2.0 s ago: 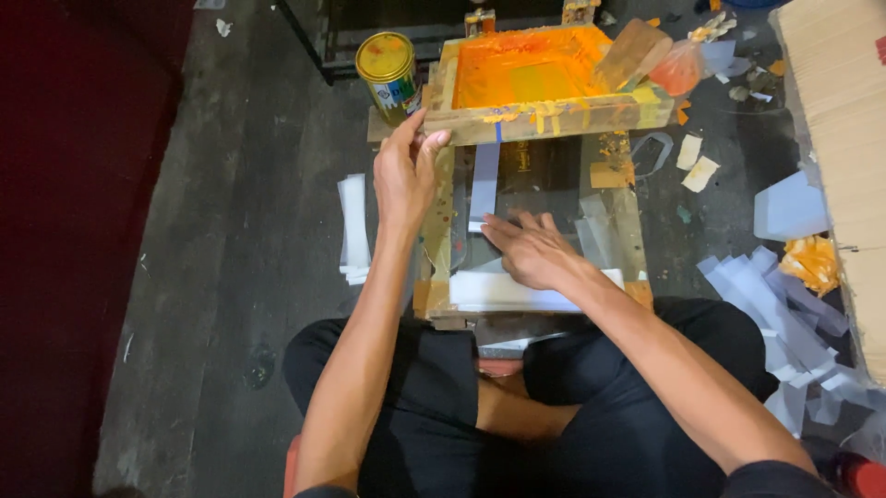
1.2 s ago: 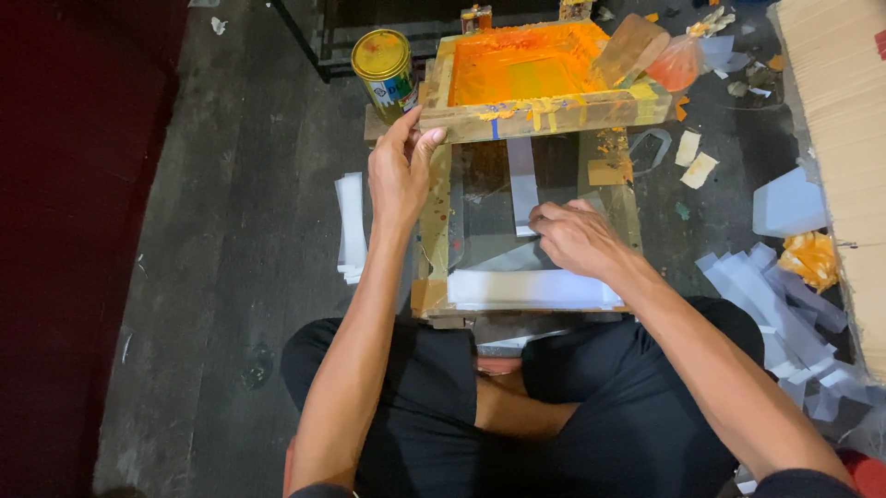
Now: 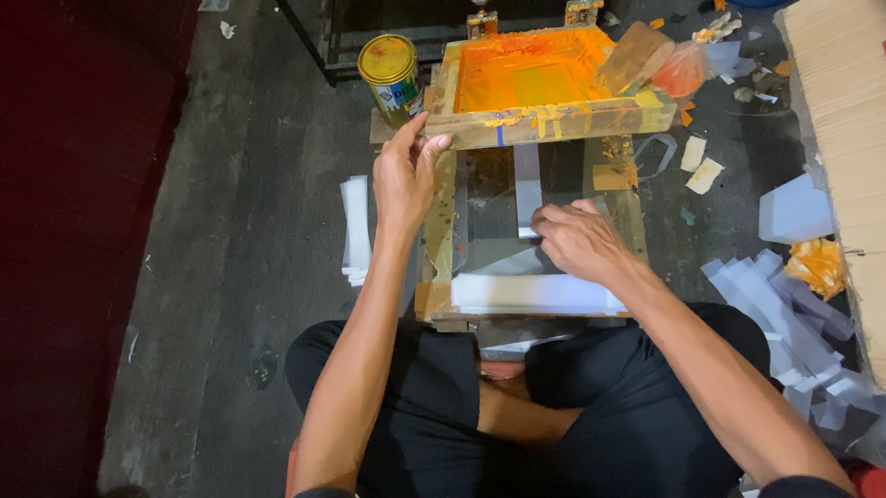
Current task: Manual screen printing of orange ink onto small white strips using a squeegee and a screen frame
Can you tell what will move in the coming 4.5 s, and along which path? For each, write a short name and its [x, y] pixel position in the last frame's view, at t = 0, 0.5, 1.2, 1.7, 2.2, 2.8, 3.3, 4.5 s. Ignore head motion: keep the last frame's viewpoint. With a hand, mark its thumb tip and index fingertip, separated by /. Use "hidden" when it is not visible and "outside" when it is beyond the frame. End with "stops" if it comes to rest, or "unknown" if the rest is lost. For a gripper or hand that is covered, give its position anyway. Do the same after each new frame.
wooden screen frame with orange ink: [540, 82] [533, 116] [529, 138] stops
brown wooden squeegee: [635, 58] [635, 58] [635, 58] [597, 169] [524, 111] [531, 172] [535, 186] [525, 94]
single translucent white strip: [527, 183] [532, 220] hidden hidden hidden hidden hidden hidden
left hand: [446, 139]/[424, 116] [461, 206]/[442, 188] [470, 234]/[447, 212] [461, 185]/[446, 176] [494, 132]/[480, 108] [501, 188]/[505, 172] [507, 196]/[497, 199] [494, 116]/[496, 102]
right hand: [543, 240]/[548, 243] [561, 263]/[547, 264] [576, 245]/[555, 242] [601, 187]/[617, 188] [539, 124]/[529, 108] [546, 188]/[542, 172] [541, 203]/[551, 162] [536, 118]/[543, 93]

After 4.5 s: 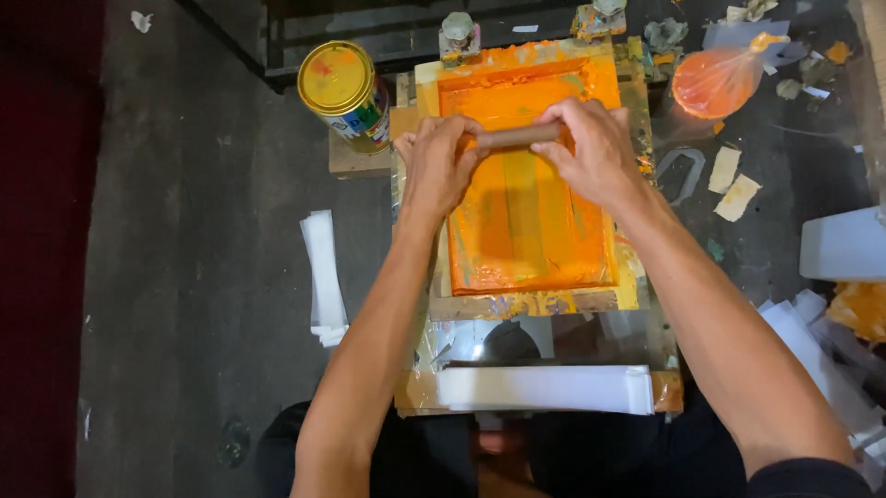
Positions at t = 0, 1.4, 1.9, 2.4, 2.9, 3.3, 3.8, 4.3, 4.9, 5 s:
brown wooden squeegee: [519, 138] [563, 444] [532, 272] [519, 142] [557, 436] [577, 466] [572, 439] [534, 275] [523, 181] [528, 233]
left hand: [479, 153]/[481, 137] [497, 282]/[491, 265] [486, 213]/[482, 187] [478, 152]/[478, 136] [491, 269]/[494, 250] [496, 280]/[494, 261] [495, 279]/[491, 263] [487, 222]/[486, 216] [475, 179]/[485, 162] [477, 202]/[488, 186]
right hand: [534, 153]/[542, 123] [551, 271]/[564, 246] [550, 216]/[564, 197] [544, 156]/[546, 131] [573, 266]/[561, 248] [565, 274]/[571, 247] [558, 269]/[569, 244] [546, 222]/[560, 194] [556, 172]/[548, 154] [559, 192]/[551, 179]

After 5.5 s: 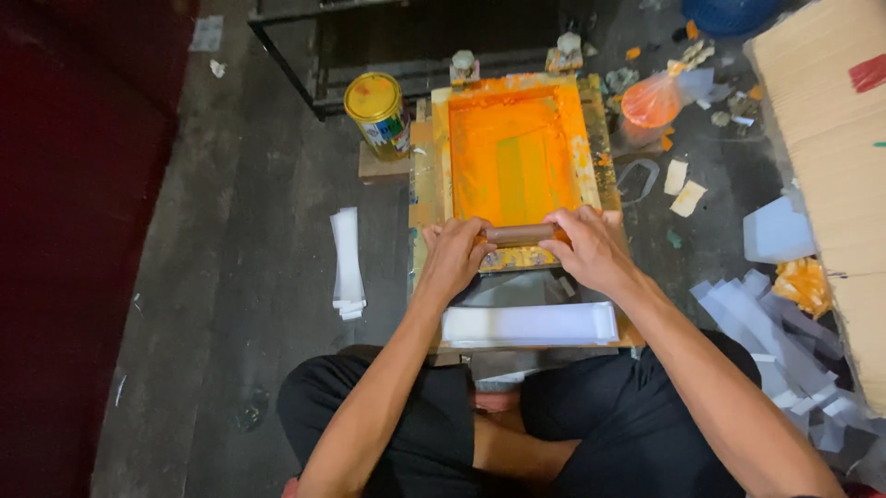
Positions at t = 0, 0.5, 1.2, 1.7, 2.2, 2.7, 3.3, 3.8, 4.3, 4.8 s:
brown wooden squeegee: [521, 235] [514, 231] [512, 179] [510, 142] [515, 225] [515, 228] [515, 228] [513, 228] [515, 198] [510, 140]
left hand: [492, 248]/[489, 236] [496, 246]/[481, 244] [484, 192]/[480, 185] [477, 147]/[482, 135] [481, 234]/[488, 222] [491, 242]/[484, 234] [493, 245]/[484, 234] [491, 243]/[484, 232] [489, 213]/[484, 203] [474, 150]/[484, 136]
right hand: [546, 245]/[547, 227] [543, 242]/[548, 223] [532, 192]/[540, 173] [532, 147]/[530, 131] [544, 229]/[535, 215] [536, 238]/[553, 234] [534, 239]/[550, 232] [536, 238]/[544, 221] [532, 210]/[544, 188] [532, 142]/[532, 129]

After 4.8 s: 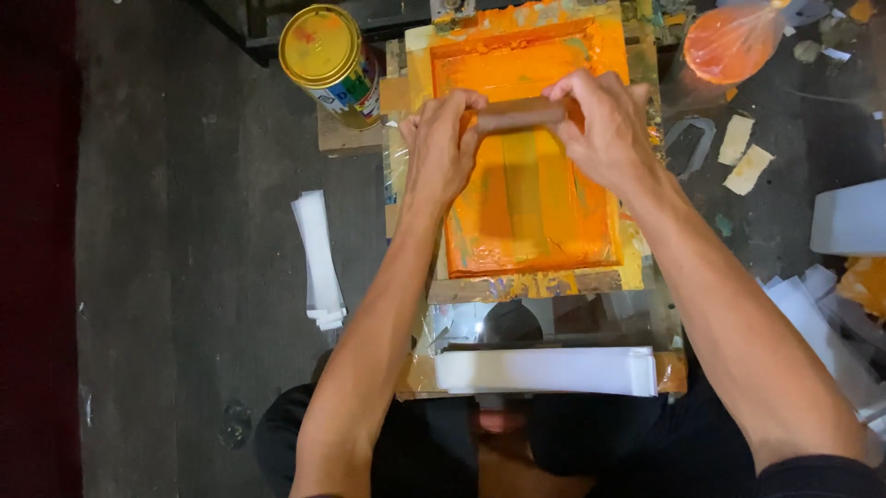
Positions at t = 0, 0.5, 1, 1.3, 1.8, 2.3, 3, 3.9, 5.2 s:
brown wooden squeegee: [521, 115] [527, 244] [529, 242] [530, 244] [521, 182] [521, 120] [534, 248] [526, 213] [531, 259]
left hand: [469, 131]/[483, 111] [481, 254]/[491, 237] [495, 260]/[486, 240] [496, 263]/[486, 243] [490, 204]/[479, 175] [476, 129]/[484, 119] [489, 266]/[491, 243] [490, 230]/[484, 191] [491, 274]/[495, 249]
right hand: [553, 115]/[554, 97] [572, 247]/[566, 233] [562, 254]/[567, 223] [563, 253]/[568, 229] [542, 206]/[560, 156] [544, 128]/[550, 105] [568, 262]/[572, 232] [555, 225]/[556, 181] [570, 266]/[567, 249]

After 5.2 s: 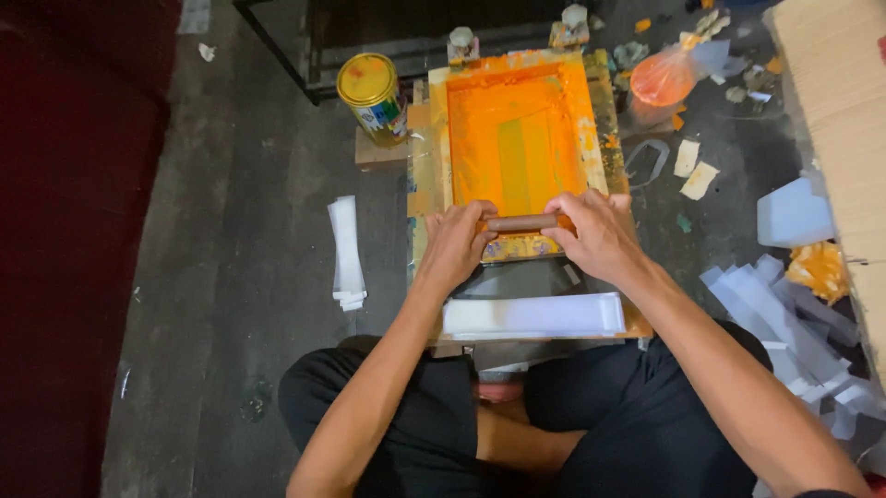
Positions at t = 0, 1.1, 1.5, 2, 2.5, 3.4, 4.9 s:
brown wooden squeegee: [522, 224] [503, 136] [499, 82] [508, 183] [520, 224] [505, 110] [520, 222]
left hand: [491, 238]/[494, 215] [484, 185]/[482, 151] [478, 125]/[483, 119] [480, 219]/[492, 201] [489, 234]/[491, 217] [480, 154]/[482, 136] [495, 231]/[491, 212]
right hand: [552, 231]/[549, 215] [535, 179]/[535, 148] [530, 127]/[531, 112] [549, 213]/[545, 200] [546, 226]/[551, 205] [535, 156]/[536, 122] [549, 226]/[542, 199]

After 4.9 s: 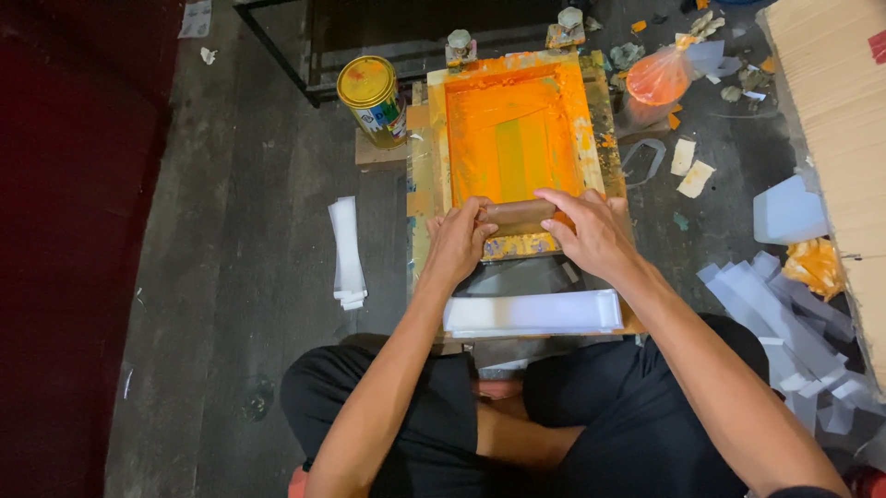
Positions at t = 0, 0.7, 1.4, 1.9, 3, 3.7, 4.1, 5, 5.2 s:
wooden screen frame with orange ink: [512, 152] [512, 152] [523, 117] [522, 97] [514, 153] stops
brown wooden squeegee: [518, 216] [588, 185] stops
single translucent white strip: hidden hidden [516, 214] [513, 205] [459, 178] [343, 220] [354, 243] hidden hidden
left hand: [494, 228]/[489, 210] [470, 232]/[436, 198] [456, 182]/[389, 129] [445, 154]/[377, 99] [393, 214]/[401, 229] [344, 247]/[344, 241] [345, 263]/[342, 260] [502, 318]/[502, 297] [508, 314]/[506, 297]
right hand: [547, 222]/[540, 196] [593, 203]/[616, 205] [573, 264]/[568, 264] [528, 259]/[525, 257] [494, 178]/[494, 159] [350, 263]/[342, 255] [349, 249]/[347, 246] [565, 301]/[558, 285] [571, 306]/[570, 290]

